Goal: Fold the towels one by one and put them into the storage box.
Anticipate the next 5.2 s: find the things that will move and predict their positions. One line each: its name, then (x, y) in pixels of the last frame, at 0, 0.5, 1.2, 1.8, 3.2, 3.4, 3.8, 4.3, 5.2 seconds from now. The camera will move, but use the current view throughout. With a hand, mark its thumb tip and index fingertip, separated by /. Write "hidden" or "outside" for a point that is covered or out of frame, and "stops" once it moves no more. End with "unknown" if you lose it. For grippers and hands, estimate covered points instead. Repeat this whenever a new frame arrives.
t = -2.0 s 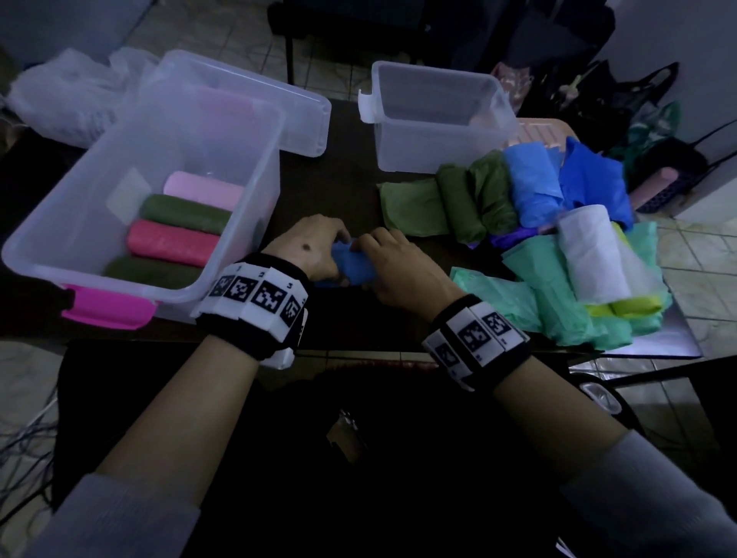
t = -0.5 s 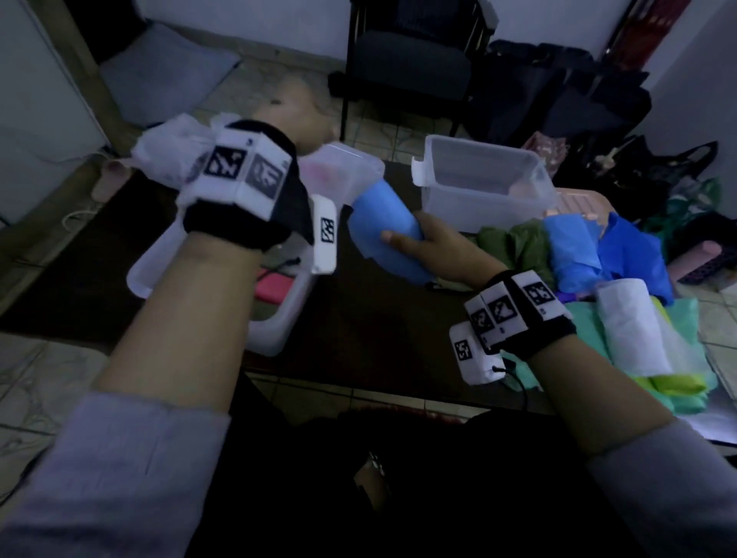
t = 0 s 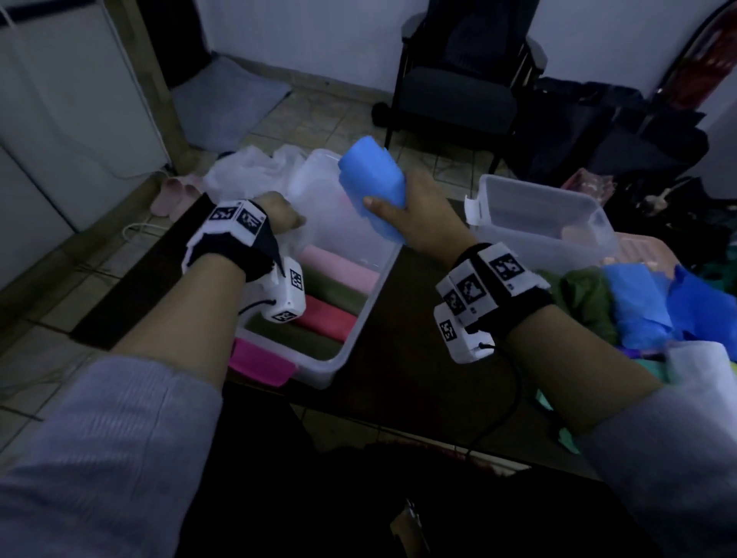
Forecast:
light blue towel: (375, 186) (348, 201) (338, 217) (340, 226) (334, 245) stops
olive green towel: (550, 285) (550, 285) (550, 285) (550, 285) (550, 285) (550, 285) (522, 305) (530, 306) (479, 304)
left hand: (305, 218)/(281, 213) (293, 188)/(286, 202) (292, 188)/(286, 205) (283, 188)/(278, 207) (294, 211)/(271, 202) (329, 169)/(308, 170) (534, 217)/(513, 220) (477, 352)/(455, 318) (444, 349)/(444, 325)
right hand: (367, 194)/(395, 180) (350, 247)/(365, 223) (337, 215)/(337, 192) (350, 234)/(335, 198) (372, 236)/(366, 247) (393, 239)/(391, 243) (522, 299)/(522, 287) (549, 303)/(556, 293) (500, 314)/(492, 287)

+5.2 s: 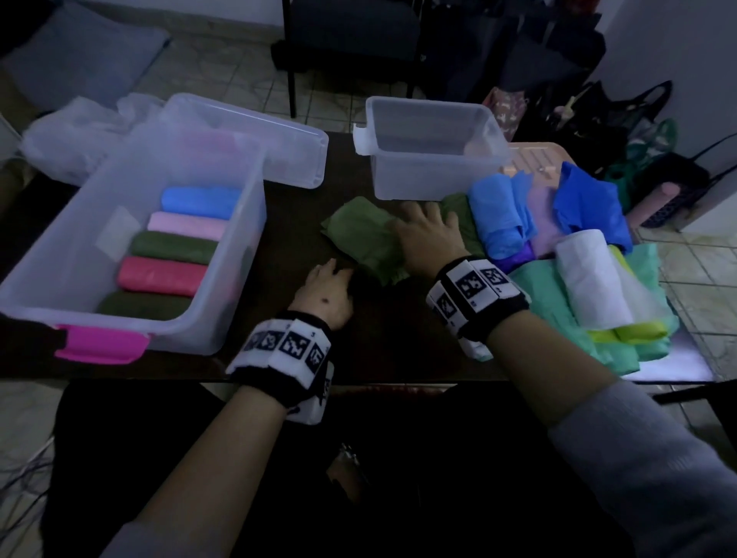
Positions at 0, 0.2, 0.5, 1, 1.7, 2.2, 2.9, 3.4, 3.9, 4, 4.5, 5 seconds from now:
olive green towel: (374, 238) (371, 239) (373, 256) (370, 247) (371, 264) (372, 262) (370, 246) (378, 267) (368, 268) (372, 274) (364, 285) (360, 289)
left hand: (349, 292)/(350, 268) (341, 251)/(324, 247) (366, 241)/(338, 235) (368, 231)/(338, 216) (376, 257)/(382, 235) (375, 257)/(383, 215) (359, 294)/(370, 267) (363, 302)/(369, 268) (353, 296)/(363, 265) (353, 298)/(363, 266) (356, 310)/(361, 266) (353, 308)/(360, 274)
right hand: (401, 245)/(391, 219) (392, 266)/(378, 237) (381, 296)/(367, 261) (382, 305)/(371, 268) (379, 322)/(365, 267) (372, 316)/(368, 273) (373, 284)/(386, 252) (381, 311)/(380, 283) (374, 295)/(373, 254) (366, 310)/(373, 267) (363, 318)/(368, 269) (356, 333)/(359, 260)

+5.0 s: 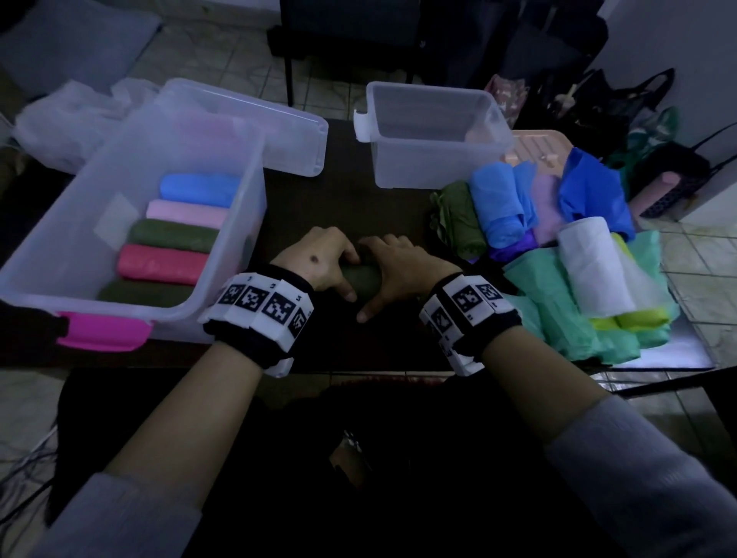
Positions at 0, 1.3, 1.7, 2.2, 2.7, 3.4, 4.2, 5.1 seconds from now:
clear storage box with pink latches: (147, 221) (167, 228) (162, 219) (138, 203) (135, 204) (144, 208) (159, 215) (159, 211)
olive green towel: (363, 276) (147, 142) (89, 210) (119, 298) (112, 308) (132, 276) stops
left hand: (355, 295)/(362, 262) (13, 231)/(10, 270) outside/(31, 291) outside/(22, 311) outside/(27, 306) outside/(29, 279) (24, 243)/(34, 264) (401, 304)/(378, 271)
right hand: (359, 321)/(360, 248) (129, 149)/(168, 142) (72, 236)/(132, 215) (103, 320)/(143, 262) (55, 305)/(112, 298) (228, 190)/(216, 205) (233, 192)/(230, 219) (477, 200)/(509, 195)

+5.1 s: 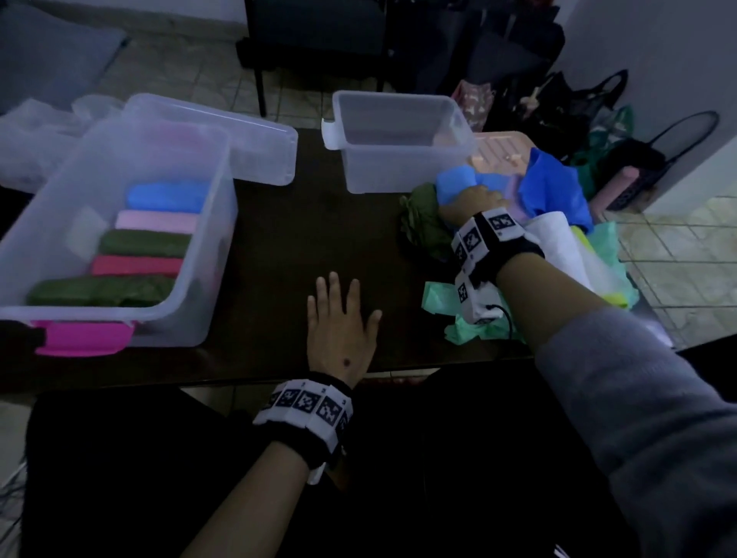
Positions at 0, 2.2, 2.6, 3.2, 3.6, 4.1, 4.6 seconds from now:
light blue towel: (470, 190) (360, 234) (336, 227) (327, 244) stops
left hand: (376, 306)/(353, 275) (348, 224)/(327, 221) (327, 161)/(295, 159) (349, 264)/(340, 224) (341, 268)/(342, 225) (338, 243)/(328, 226) (330, 303)/(331, 272)
right hand: (445, 201)/(476, 195) (340, 313)/(343, 269) (345, 316)/(323, 275) (344, 323)/(318, 284) (341, 331)/(324, 285) (335, 324)/(334, 294) (338, 308)/(333, 267)

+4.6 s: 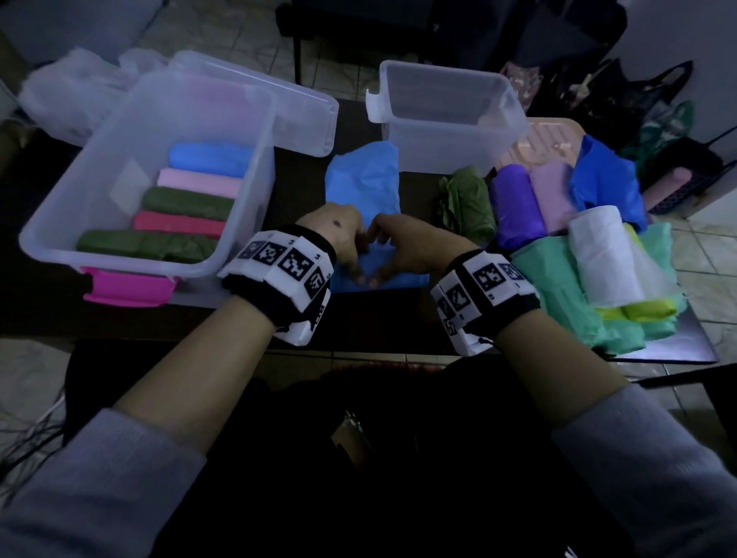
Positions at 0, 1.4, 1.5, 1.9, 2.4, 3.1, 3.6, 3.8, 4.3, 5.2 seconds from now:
light blue towel: (365, 219) (365, 238) (362, 246) (371, 243) (363, 247) (370, 251) (364, 241) (366, 237) (369, 272) (362, 275)
left hand: (362, 280)/(365, 249) (361, 284)/(366, 265) (364, 288)/(363, 275) (366, 284)/(366, 247) (363, 282)/(358, 269) (357, 264)/(360, 239) (358, 246)/(356, 232) (357, 272)/(357, 239) (356, 300)/(361, 262) (359, 278)/(360, 258)
right hand: (370, 286)/(368, 244) (376, 298)/(372, 256) (378, 303)/(372, 262) (373, 276)/(370, 246) (371, 300)/(364, 256) (368, 265)/(364, 235) (374, 268)/(365, 235) (366, 268)/(365, 233) (372, 298)/(369, 271) (356, 304)/(367, 270)

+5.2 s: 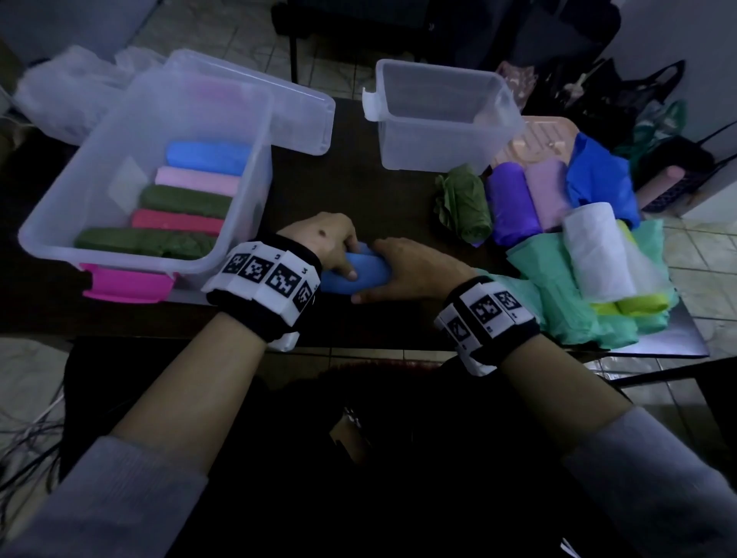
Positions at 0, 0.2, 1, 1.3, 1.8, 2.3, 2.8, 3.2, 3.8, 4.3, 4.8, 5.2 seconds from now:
clear storage box with pink latches: (160, 183) (160, 183) (180, 191) (176, 193) (158, 174) (156, 176) (154, 177) (158, 180) (175, 190) (163, 185) stops
light blue towel: (359, 272) (362, 275) (171, 112) (130, 157) (146, 224) (149, 230) (123, 230) (150, 218) stops
olive green towel: (463, 205) (463, 205) (463, 205) (463, 205) (463, 205) (463, 205) (463, 205) (463, 205) (463, 205) (463, 205) (457, 197) (431, 202)
left hand: (357, 274)/(357, 255) (360, 267)/(363, 255) (59, 169)/(50, 201) (48, 184)/(76, 224) (7, 211)/(56, 236) (7, 208)/(56, 233) (7, 203)/(52, 227) (26, 188)/(65, 224) (49, 183)/(74, 213) (188, 107)/(195, 80) (391, 258)/(368, 220) (398, 263)/(369, 220)
right hand: (353, 301)/(364, 267) (355, 302)/(367, 263) (165, 144)/(204, 111) (131, 195)/(158, 139) (103, 214)/(145, 186) (102, 222)/(126, 192) (94, 227)/(92, 191) (223, 150)/(258, 110) (246, 153)/(250, 161) (304, 170)/(319, 164) (464, 205)/(469, 183) (432, 194)/(431, 198)

